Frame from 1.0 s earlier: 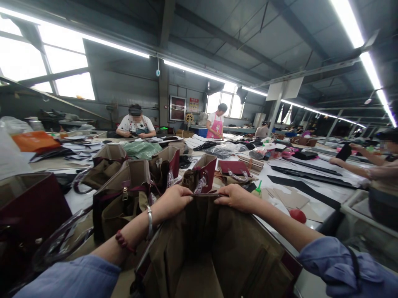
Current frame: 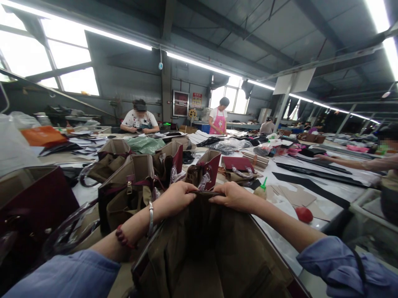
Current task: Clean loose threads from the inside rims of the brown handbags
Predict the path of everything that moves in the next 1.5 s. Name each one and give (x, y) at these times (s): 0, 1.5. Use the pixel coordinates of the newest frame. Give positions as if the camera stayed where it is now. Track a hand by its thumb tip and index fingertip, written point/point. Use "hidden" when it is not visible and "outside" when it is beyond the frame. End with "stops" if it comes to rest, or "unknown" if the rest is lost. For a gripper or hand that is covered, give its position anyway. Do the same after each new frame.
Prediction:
burgundy handbag with brown lining: (211, 252) (219, 256)
left hand: (197, 196)/(202, 197) (209, 194)/(210, 198)
right hand: (212, 201)/(214, 203) (221, 204)/(222, 205)

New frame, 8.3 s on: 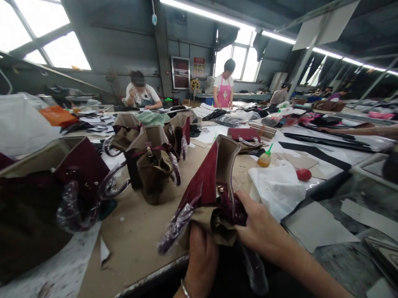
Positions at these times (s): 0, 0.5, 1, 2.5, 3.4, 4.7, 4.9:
burgundy handbag with brown lining: (215, 199) (201, 209) (206, 214) (207, 226) (207, 226) (203, 203) (203, 203)
right hand: (234, 219)/(231, 207) (217, 235)/(222, 229) (220, 229)/(225, 218) (249, 232)/(234, 199) (228, 206)/(217, 199) (231, 181)/(229, 190) (232, 182)/(228, 191)

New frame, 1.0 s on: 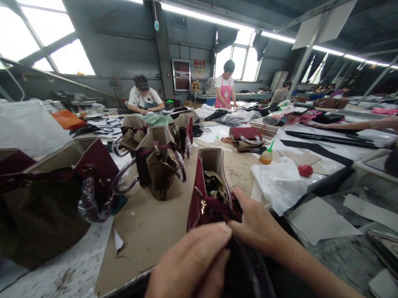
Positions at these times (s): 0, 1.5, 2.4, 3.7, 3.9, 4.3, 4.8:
burgundy handbag with brown lining: (213, 203) (214, 211) (214, 212) (209, 194) stops
left hand: (219, 251)/(232, 227) (208, 170)/(204, 177) (209, 167)/(207, 173) (207, 156)/(204, 161) stops
right hand: (226, 216)/(229, 206) (251, 215)/(237, 186) (232, 194)/(222, 189) (234, 172)/(232, 182) (235, 173)/(232, 182) (237, 171)/(232, 179) (239, 169)/(233, 177)

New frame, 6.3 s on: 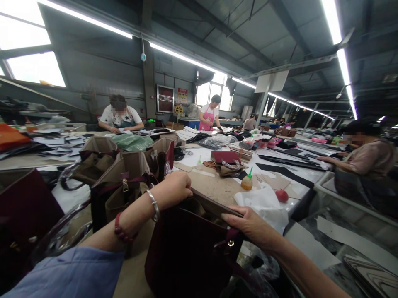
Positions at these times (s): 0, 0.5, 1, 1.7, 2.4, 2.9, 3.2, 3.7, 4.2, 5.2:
burgundy handbag with brown lining: (193, 248) (193, 245) (194, 244) (192, 243) (189, 244) (185, 243) (181, 240) (180, 238) (184, 247) (184, 246)
left hand: (189, 194)/(187, 197) (191, 192)/(188, 196) (186, 192)/(186, 195) (184, 190)/(180, 192) (181, 190)/(177, 192) (176, 191)/(175, 194) (175, 192)/(175, 194) (173, 193)/(175, 195) (170, 193)/(173, 190) (172, 191)/(177, 191)
right hand: (222, 215)/(214, 214) (223, 211)/(215, 213) (222, 211)/(216, 217) (221, 215)/(214, 218) (219, 214)/(211, 208) (196, 205)/(194, 213) (185, 201)/(187, 210) (180, 200)/(185, 206) (179, 200)/(182, 209) (179, 196)/(184, 205)

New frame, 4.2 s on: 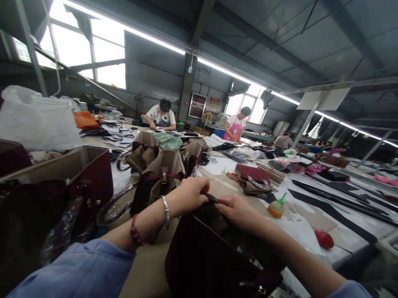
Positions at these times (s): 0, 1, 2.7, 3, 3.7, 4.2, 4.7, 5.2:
burgundy handbag with brown lining: (218, 257) (217, 255) (237, 237) (239, 232) (244, 215) (239, 234) (236, 252) (238, 270)
right hand: (213, 207)/(215, 217) (213, 203)/(217, 213) (247, 193)/(244, 195) (243, 191)/(240, 194) (201, 241)/(212, 262) (253, 245)/(242, 237) (239, 253)/(233, 234) (213, 245)/(218, 250)

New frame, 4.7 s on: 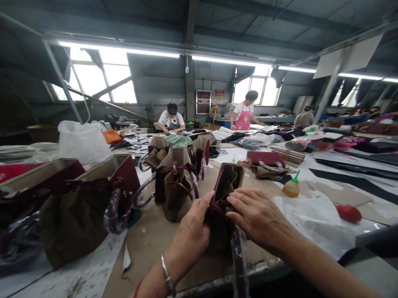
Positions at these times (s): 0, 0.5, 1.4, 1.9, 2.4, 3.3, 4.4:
burgundy handbag with brown lining: (227, 211) (228, 223) (221, 216) (229, 219) stops
left hand: (202, 224)/(215, 193) (190, 217)/(195, 201) (196, 218)/(191, 215) (205, 198)/(206, 181) (201, 201)/(207, 201) (205, 189)/(208, 192) (208, 190)/(213, 191)
right hand: (230, 212)/(227, 201) (210, 209)/(215, 214) (209, 200)/(219, 206) (212, 198)/(219, 195) (244, 193)/(240, 189) (232, 196)/(233, 199) (231, 190)/(238, 198)

